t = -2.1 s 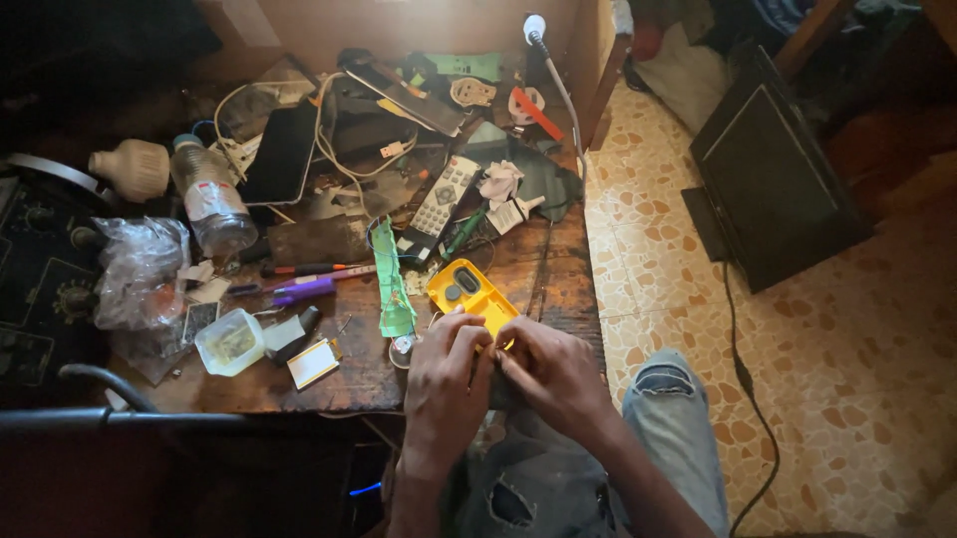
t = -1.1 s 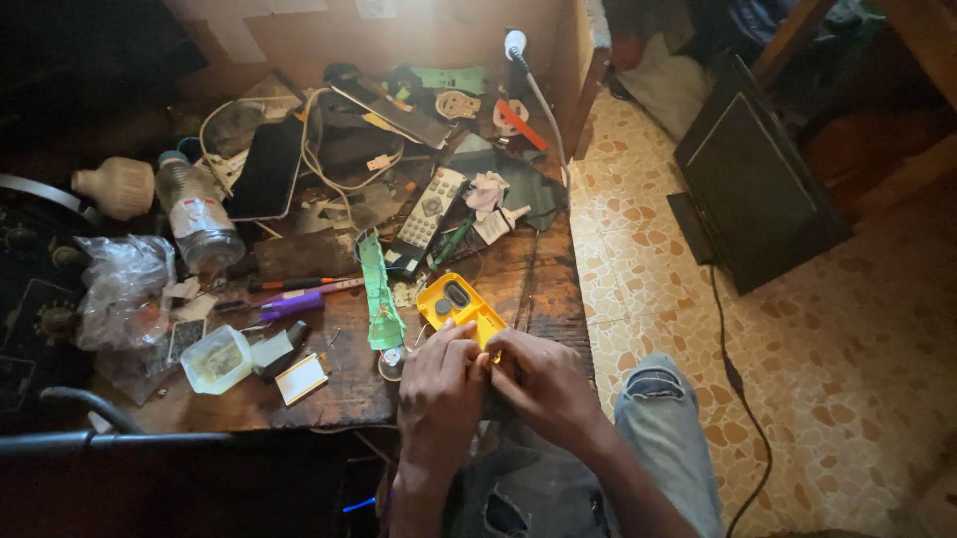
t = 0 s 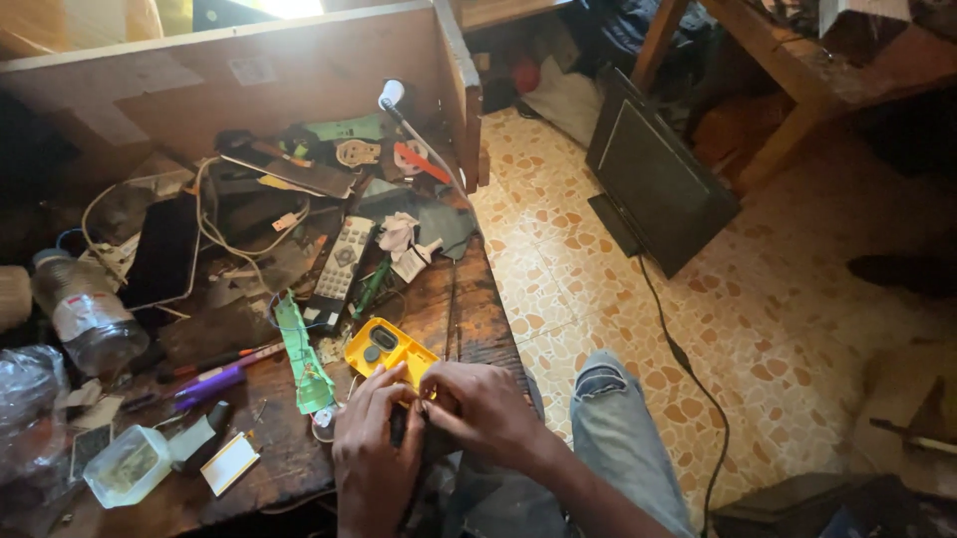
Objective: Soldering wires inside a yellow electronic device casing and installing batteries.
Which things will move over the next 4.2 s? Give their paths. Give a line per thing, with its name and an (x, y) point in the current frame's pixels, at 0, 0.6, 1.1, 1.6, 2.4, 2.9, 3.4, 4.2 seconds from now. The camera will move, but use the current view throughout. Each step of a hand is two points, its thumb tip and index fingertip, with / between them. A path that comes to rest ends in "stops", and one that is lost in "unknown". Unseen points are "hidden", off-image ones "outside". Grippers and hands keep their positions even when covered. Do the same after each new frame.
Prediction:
left hand: (416, 406)/(415, 395) (417, 402)/(411, 394) (413, 403)/(408, 400) (410, 407)/(410, 397) (355, 521)/(360, 525) outside outside (207, 236)/(125, 202)
right hand: (427, 409)/(430, 397) (424, 406)/(430, 399) (419, 408)/(427, 402) (420, 406)/(427, 400) (453, 421)/(456, 416) (419, 428)/(423, 422) (396, 431)/(401, 427) (397, 427)/(404, 428)

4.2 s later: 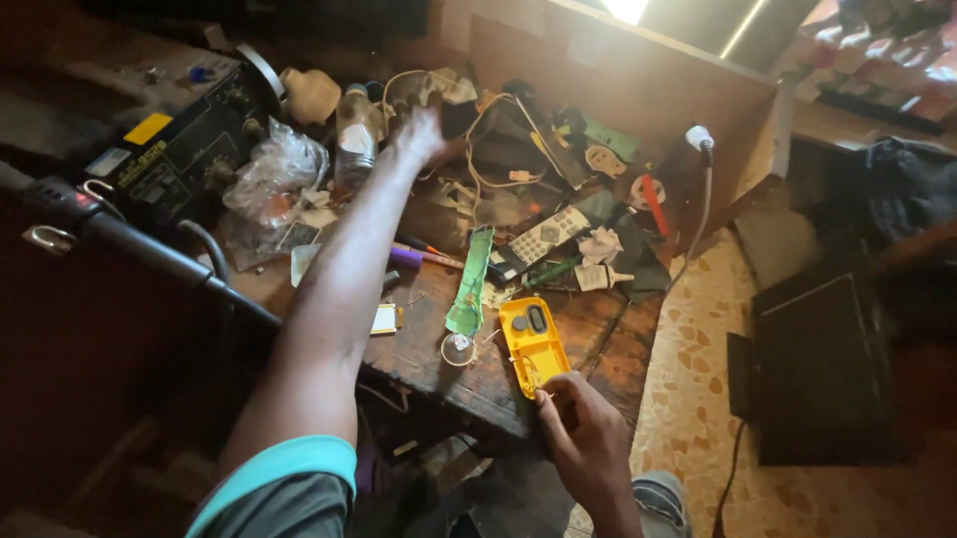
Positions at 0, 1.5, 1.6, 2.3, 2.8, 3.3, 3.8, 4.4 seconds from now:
left hand: (466, 148)/(436, 88) (541, 387)/(558, 362) (543, 388)/(560, 355) (553, 386)/(553, 379) stops
right hand: (541, 397)/(544, 403) (583, 401)/(581, 379) (578, 405)/(575, 379) (564, 394)/(569, 392) (549, 398)/(554, 391) stops

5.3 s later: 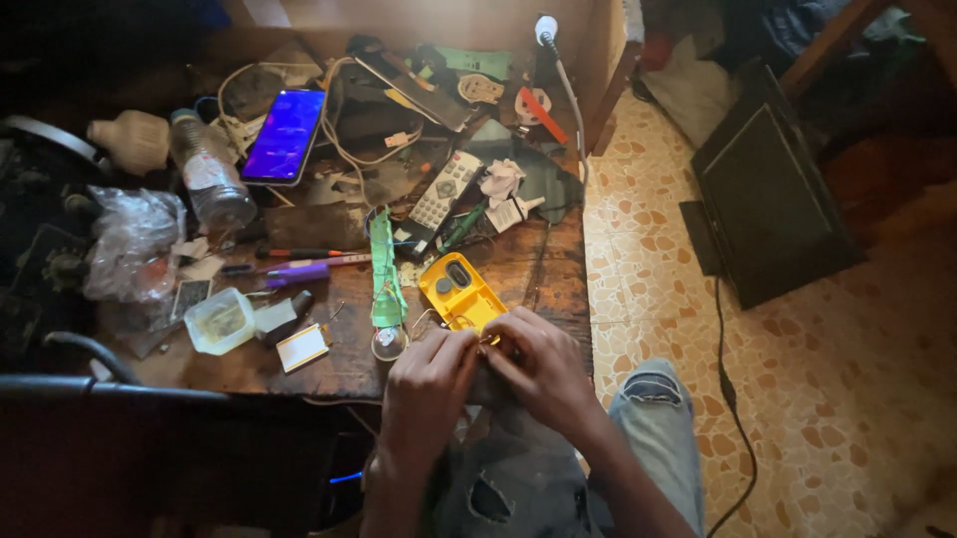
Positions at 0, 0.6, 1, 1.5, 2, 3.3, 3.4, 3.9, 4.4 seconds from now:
left hand: (477, 348)/(475, 348) (477, 342)/(477, 343) (478, 333)/(479, 344) (478, 333)/(473, 347) (482, 334)/(478, 339) (440, 298)/(431, 315) (436, 298)/(429, 311) (427, 300)/(423, 309) (429, 303)/(425, 308)
right hand: (485, 350)/(485, 345) (487, 355)/(492, 347) (487, 351)/(493, 342) (486, 343)/(487, 334) (484, 343)/(486, 334) (427, 63)/(421, 66) (437, 64)/(434, 71) (442, 76)/(460, 70) (441, 43)/(444, 57)

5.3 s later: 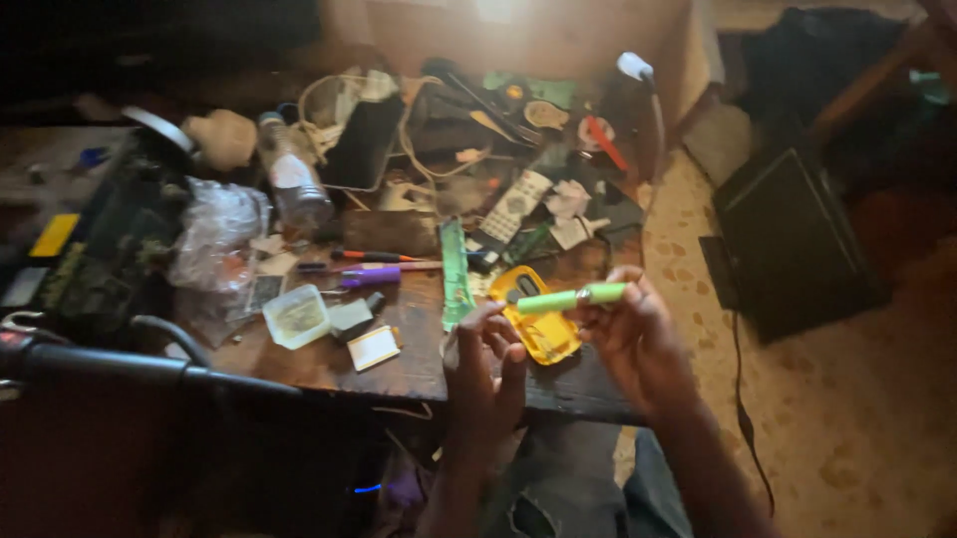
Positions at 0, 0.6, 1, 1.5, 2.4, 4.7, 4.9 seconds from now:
pair of green cylindrical batteries: (574, 297) (598, 351) (596, 344) (593, 355) (586, 365) (646, 469) (610, 357)
left hand: (518, 348)/(507, 312) (575, 347)/(579, 338) (574, 339)/(575, 333) (564, 333)/(572, 350) (576, 362)/(578, 344) (635, 435)/(629, 424) (610, 371)/(605, 351)
right hand: (628, 289)/(613, 284) (645, 355)/(633, 339) (618, 356)/(604, 339) (622, 353)/(590, 359) (599, 373)/(586, 341) (650, 466)/(647, 451) (614, 382)/(621, 343)

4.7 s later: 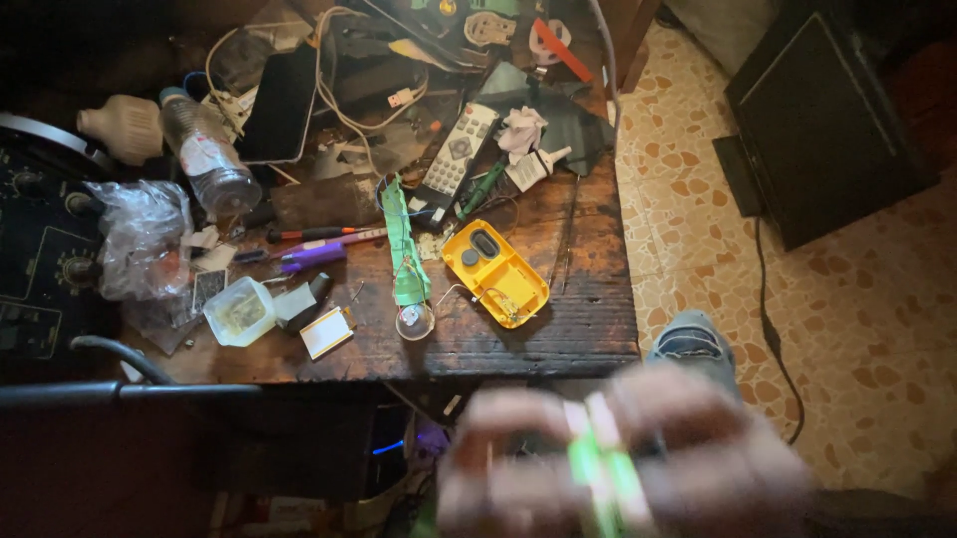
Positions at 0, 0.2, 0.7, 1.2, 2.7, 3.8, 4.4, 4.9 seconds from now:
pair of green cylindrical batteries: (601, 471) (568, 332) (560, 317) (555, 319) (551, 312) (559, 323) stops
left hand: (574, 446)/(572, 428) (564, 352)/(555, 331) (552, 321)/(553, 291) (547, 322)/(548, 293) (552, 337)/(551, 289) (532, 315)/(545, 325) (539, 324)/(544, 327) (541, 320)/(539, 338)
right hand: (619, 453)/(616, 435) (579, 357)/(585, 309) (559, 359)/(572, 293) (557, 355)/(560, 298) (571, 341)/(561, 288) (566, 340)/(556, 315) (567, 341)/(556, 317) (568, 340)/(556, 325)

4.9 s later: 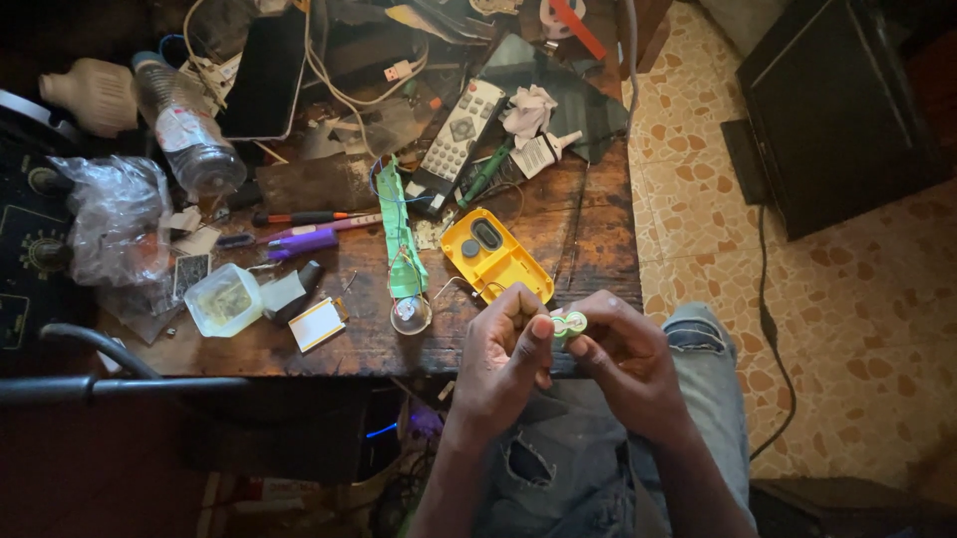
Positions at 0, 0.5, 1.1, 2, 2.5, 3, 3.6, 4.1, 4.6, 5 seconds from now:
left hand: (548, 325)/(543, 339) (546, 326)/(547, 331) (554, 316)/(559, 328) (558, 315)/(556, 339) (552, 312)/(560, 335) (554, 312)/(560, 338) (533, 307)/(555, 310) (542, 312)/(555, 268) (545, 309)/(562, 277) (532, 309)/(552, 272)
right hand: (574, 343)/(561, 326) (579, 340)/(561, 311) (583, 344)/(571, 311) (594, 340)/(594, 321) (587, 342)/(587, 320) (596, 337)/(600, 318) (594, 310)/(595, 292) (577, 327)/(569, 279) (555, 357)/(556, 269) (575, 337)/(557, 276)

